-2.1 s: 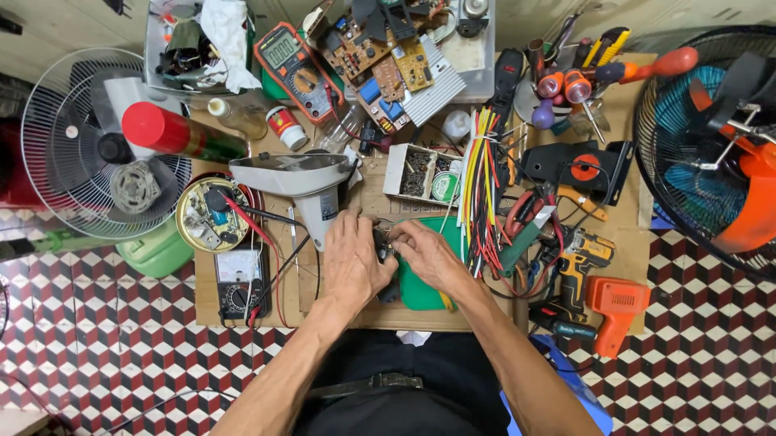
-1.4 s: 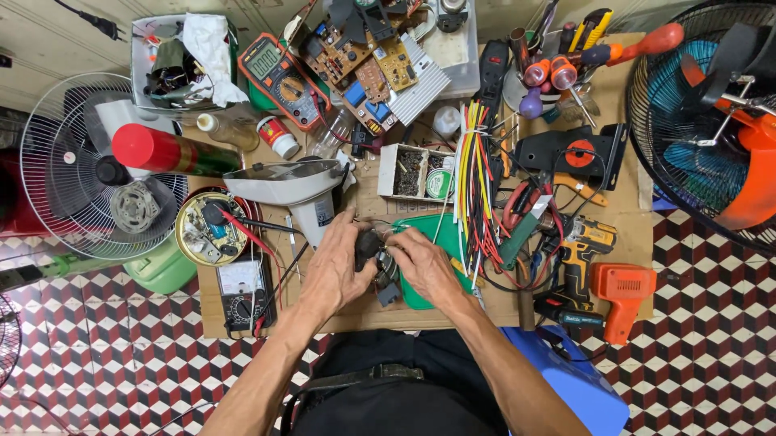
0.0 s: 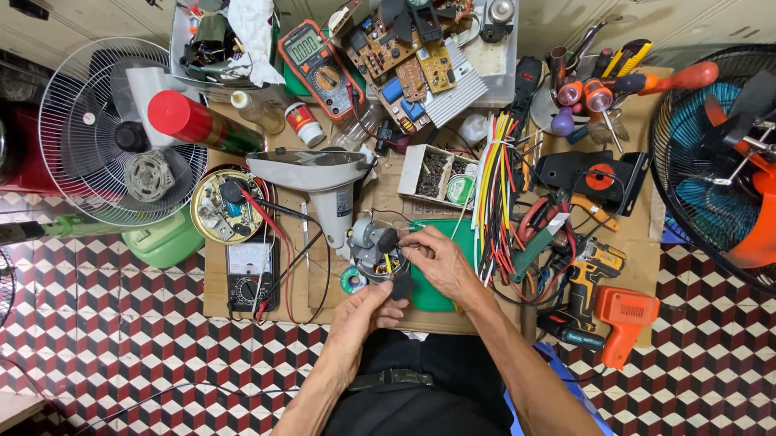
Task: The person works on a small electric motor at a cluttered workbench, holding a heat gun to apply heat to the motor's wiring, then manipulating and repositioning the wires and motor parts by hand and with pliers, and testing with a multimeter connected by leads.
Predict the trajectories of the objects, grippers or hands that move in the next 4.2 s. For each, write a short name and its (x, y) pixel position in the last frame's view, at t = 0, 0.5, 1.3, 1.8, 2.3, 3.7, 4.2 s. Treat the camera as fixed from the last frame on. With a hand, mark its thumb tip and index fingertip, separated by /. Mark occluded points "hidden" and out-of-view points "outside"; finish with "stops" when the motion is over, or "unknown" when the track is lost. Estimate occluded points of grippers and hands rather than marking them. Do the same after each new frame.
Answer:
small grey electric motor with wires: (377, 252) (374, 242) (395, 262) (389, 258) (392, 263) (384, 268) (385, 252)
small black box capacitor: (401, 285) (395, 259) (382, 232) (372, 220) hidden hidden hidden
left hand: (387, 286)/(396, 298) (379, 261)/(394, 274) (394, 242)/(388, 204) (383, 224)/(374, 206) (385, 243)/(389, 234) (393, 245)/(396, 237) (395, 274)/(395, 261)

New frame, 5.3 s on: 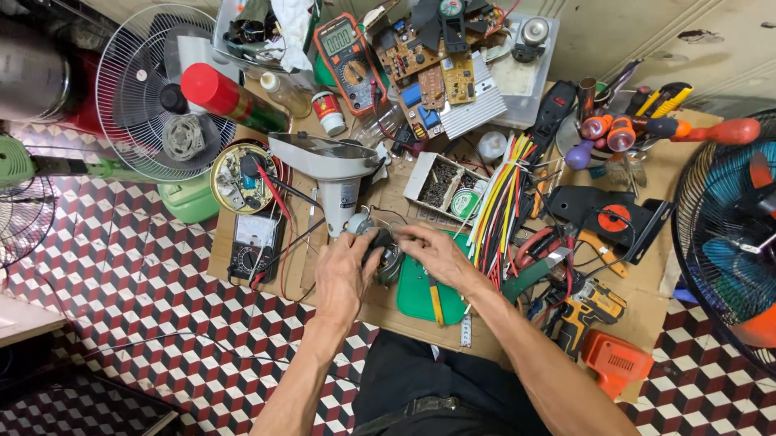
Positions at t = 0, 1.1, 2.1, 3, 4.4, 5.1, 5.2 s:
left hand: (376, 250)/(371, 228) (421, 280)/(416, 266) (397, 248)/(409, 251) (394, 240)/(402, 251) (414, 257)/(418, 250) stops
right hand: (401, 246)/(395, 236) (425, 234)/(423, 239) (411, 239)/(413, 244) (411, 239)/(411, 247) (398, 253)/(403, 245) (396, 248)/(399, 242) (397, 246)/(400, 242)

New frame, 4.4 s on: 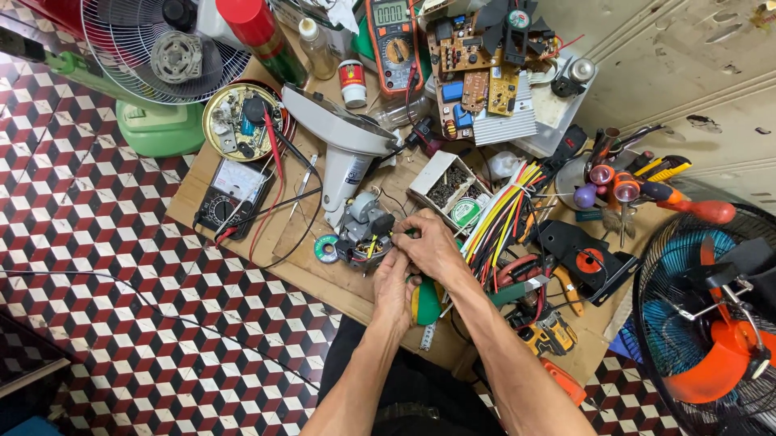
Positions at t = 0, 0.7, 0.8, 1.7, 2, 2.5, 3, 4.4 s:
left hand: (405, 249)/(410, 244) (402, 247)/(407, 242) (404, 246)/(410, 243) (410, 246)/(411, 243) (405, 242)/(412, 241) (402, 240)/(403, 242) (384, 244)/(398, 247) (398, 240)/(401, 242)
right hand: (394, 240)/(399, 234) (394, 234)/(397, 230) (395, 232)/(397, 230) (422, 243)/(414, 238) (412, 246)/(406, 228) (409, 244)/(408, 239) (411, 245)/(409, 237) (414, 237)/(409, 241)

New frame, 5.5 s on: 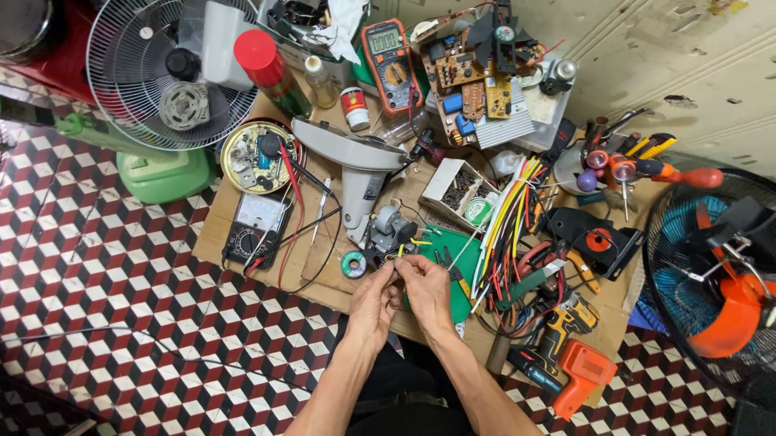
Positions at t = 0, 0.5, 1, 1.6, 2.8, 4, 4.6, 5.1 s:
left hand: (387, 266)/(392, 270) (390, 269)/(393, 271) (391, 269)/(403, 269) (334, 286)/(348, 295) (391, 274)/(394, 281) (399, 260)/(446, 258) (254, 293)/(291, 260) (198, 372)/(224, 371)
right hand: (399, 260)/(395, 264) (396, 256)/(392, 262) (410, 253)/(403, 257) (425, 277)/(420, 287) (433, 282)/(425, 275) (468, 257)/(468, 231) (277, 295)/(277, 262) (235, 334)/(258, 339)

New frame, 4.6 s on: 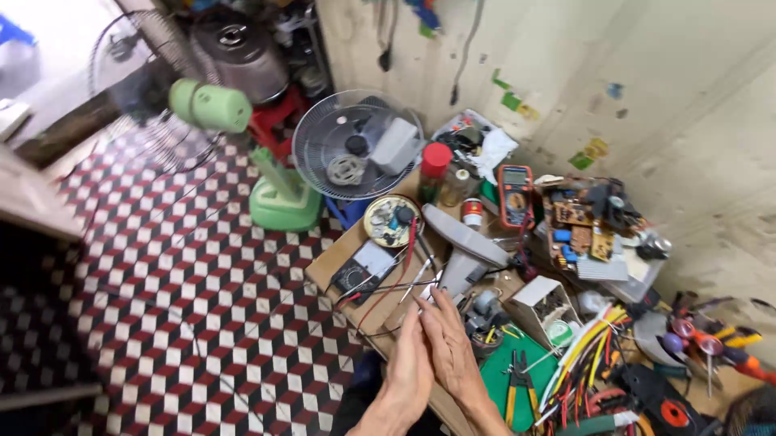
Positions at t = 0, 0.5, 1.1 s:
left hand: (408, 309)/(432, 299) (307, 360)/(322, 371) (289, 336)/(318, 345)
right hand: (431, 316)/(427, 294) (359, 339)/(365, 355) (378, 235)/(381, 233)

